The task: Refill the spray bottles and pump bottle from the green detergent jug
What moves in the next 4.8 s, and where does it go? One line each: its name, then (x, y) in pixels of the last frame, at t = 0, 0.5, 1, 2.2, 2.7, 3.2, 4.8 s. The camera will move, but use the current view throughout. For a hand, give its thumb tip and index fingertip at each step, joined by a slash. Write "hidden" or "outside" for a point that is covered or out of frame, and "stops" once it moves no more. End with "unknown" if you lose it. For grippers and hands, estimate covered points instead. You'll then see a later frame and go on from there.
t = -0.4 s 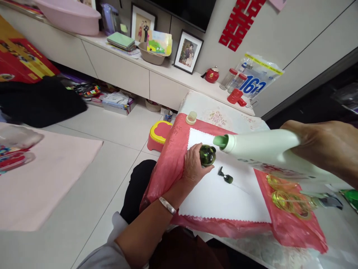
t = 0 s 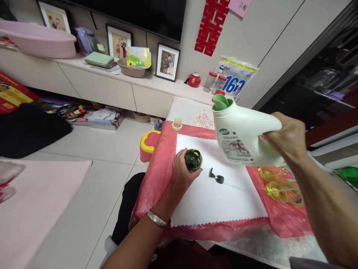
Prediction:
pale green detergent jug: (245, 136) (245, 139) (253, 142) (253, 142) (253, 142) (253, 142) (232, 137)
dark green round bottle: (193, 160) (194, 163) (194, 162) (199, 167) stops
dark green pump head: (218, 178) (218, 178) (218, 178) (255, 152) (213, 154) (203, 155) (203, 155)
left hand: (199, 168)/(186, 150) (200, 171)/(189, 151) (200, 171)/(189, 151) (205, 178)/(195, 155) stops
right hand: (264, 131)/(263, 129) (249, 146)/(251, 143) (252, 160)/(262, 152) (245, 158)/(249, 150) (207, 161)/(208, 156) (258, 155)/(264, 153) (241, 144)/(242, 143)

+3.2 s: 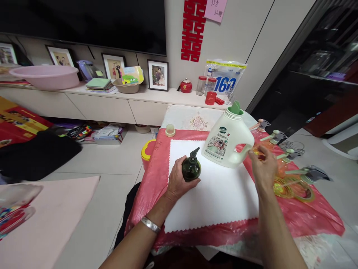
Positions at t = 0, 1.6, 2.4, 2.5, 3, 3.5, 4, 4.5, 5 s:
pale green detergent jug: (227, 138) (221, 134) (216, 134) stops
right hand: (250, 150)/(257, 146) (233, 140)/(235, 139) (189, 163)/(191, 155) (188, 162)/(190, 157) (192, 162)/(192, 154) (190, 166)/(194, 154) (191, 165)/(200, 143) stops

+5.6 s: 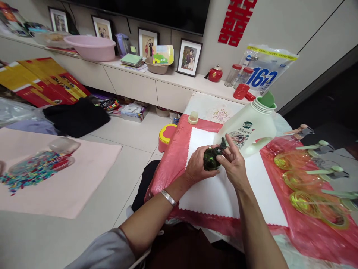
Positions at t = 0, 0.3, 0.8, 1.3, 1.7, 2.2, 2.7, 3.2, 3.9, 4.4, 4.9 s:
dark green round bottle: (211, 159) (210, 160) (210, 160) (207, 159) (207, 159) (222, 168) (272, 172) stops
dark green pump head: (220, 148) (221, 148) (221, 150) (218, 149) (220, 148) (241, 158) (301, 165) stops
left hand: (218, 171)/(211, 146) (217, 170)/(209, 146) (217, 171)/(209, 147) (213, 169)/(205, 146) (211, 170)/(205, 146) (229, 181)/(222, 157) (273, 184)/(273, 160) (261, 183)/(262, 160) (225, 198)/(224, 195) (234, 195)/(228, 183) (250, 208)/(262, 179)
right hand: (218, 155)/(227, 135) (212, 154)/(224, 137) (211, 155)/(223, 140) (218, 164)/(222, 149) (247, 189)/(241, 175) (287, 233)/(261, 202) (303, 248)/(270, 210) (304, 244)/(271, 207) (281, 245)/(259, 212) (255, 231)/(240, 208) (294, 238)/outside

